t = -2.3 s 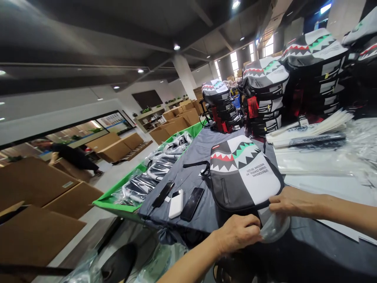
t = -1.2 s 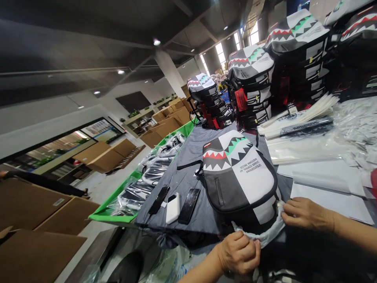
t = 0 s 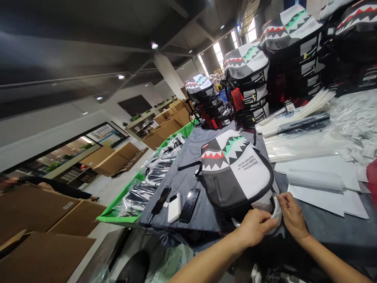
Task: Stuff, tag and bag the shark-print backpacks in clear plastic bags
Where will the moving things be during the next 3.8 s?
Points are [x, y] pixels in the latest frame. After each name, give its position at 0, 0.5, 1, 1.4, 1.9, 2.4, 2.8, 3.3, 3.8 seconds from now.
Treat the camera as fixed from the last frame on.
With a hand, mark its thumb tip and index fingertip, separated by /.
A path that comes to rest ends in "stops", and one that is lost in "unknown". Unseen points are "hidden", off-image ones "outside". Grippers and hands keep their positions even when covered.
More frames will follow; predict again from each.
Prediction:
white handle wrapping paper: [276, 212] [265, 225] [268, 222] [276, 216] [276, 204] [276, 195] [276, 203] stops
left hand: [277, 223]/[274, 235] [261, 225]/[258, 225] [275, 212]/[274, 208] [284, 203]/[284, 226] unknown
right hand: [279, 196]/[280, 203] [272, 216]/[269, 218] [278, 217]/[268, 208] [284, 202]/[277, 200] outside unknown

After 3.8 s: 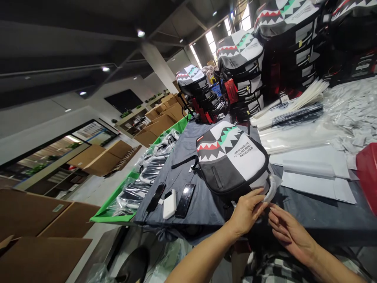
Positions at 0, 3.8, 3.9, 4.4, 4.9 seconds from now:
shark-print backpack: [232, 163] [237, 166] [231, 166] [224, 163] [218, 164]
white handle wrapping paper: [271, 191] [221, 209] stops
black and red hang tag: hidden [288, 191] [280, 193] [247, 224] [258, 222]
left hand: [267, 204]/[271, 200] [234, 209]/[236, 213] [222, 208]/[226, 209] [205, 202]/[203, 198] [249, 213]/[246, 203]
right hand: [270, 206]/[269, 210] [285, 199]/[282, 189] [279, 200]/[276, 188] [269, 224]/[270, 209] [255, 211]/[253, 208]

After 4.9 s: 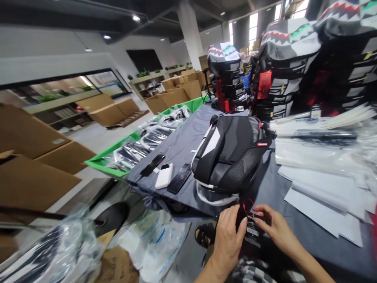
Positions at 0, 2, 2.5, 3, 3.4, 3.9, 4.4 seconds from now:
black and red hang tag: [252, 228] [241, 228] [241, 228] [241, 228] [241, 228] [254, 234] [266, 240]
translucent white wrapping sheet: hidden [299, 237] [290, 262] [295, 258] [292, 233] [269, 233] [251, 205]
left hand: [246, 216]/[244, 206] [288, 240]/[282, 232] [276, 229]/[275, 233] [272, 223]/[271, 224] [274, 225]/[277, 228] [255, 205]/[257, 206] [266, 220]/[264, 215]
right hand: [251, 217]/[249, 213] [317, 239]/[303, 219] unknown

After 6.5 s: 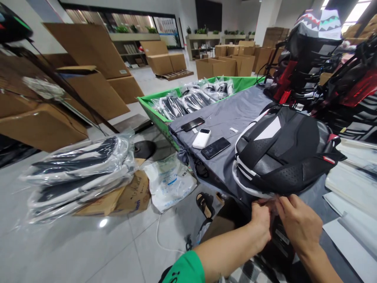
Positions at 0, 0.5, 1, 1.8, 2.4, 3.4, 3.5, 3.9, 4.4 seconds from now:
black and red hang tag: [282, 240] [282, 240] [282, 240] [282, 240] [282, 240] [282, 240] [282, 240] [313, 231] [316, 239]
translucent white wrapping sheet: [273, 206] [277, 211] [279, 207] [283, 212] [280, 218] [301, 251] [300, 253] [299, 254] [300, 261]
left hand: [277, 200]/[272, 200] [280, 201]/[277, 201] [278, 201]/[271, 197] [293, 210]/[291, 206] [276, 215]/[277, 205] [289, 207]/[285, 204] [290, 207]/[286, 204] [290, 207]/[281, 208] [292, 209]/[280, 205]
right hand: [280, 198]/[282, 207] [280, 211]/[281, 202] [284, 199]/[285, 200] [283, 206]/[284, 207] [285, 203]/[284, 208] [287, 199]/[286, 206] [287, 198]/[286, 206] outside unknown

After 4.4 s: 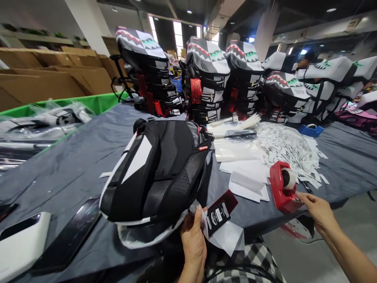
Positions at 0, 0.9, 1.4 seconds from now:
black and red hang tag: [219, 214] [212, 225] [213, 224]
translucent white wrapping sheet: [225, 236] [219, 246] [220, 244]

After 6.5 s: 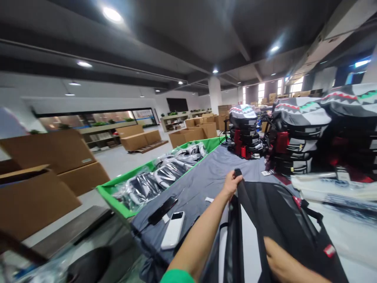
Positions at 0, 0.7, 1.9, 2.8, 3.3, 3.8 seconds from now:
shark-print backpack: [274, 232] [283, 229] [266, 222] [285, 270] [273, 244] [265, 224]
left hand: [247, 177]/[241, 178] [293, 198]/[303, 183] [251, 187]/[242, 178] [256, 209]/[250, 203] unknown
right hand: [251, 247]/[246, 251] [306, 187]/[307, 192] [269, 188]/[275, 188] [268, 208]/[271, 205] unknown

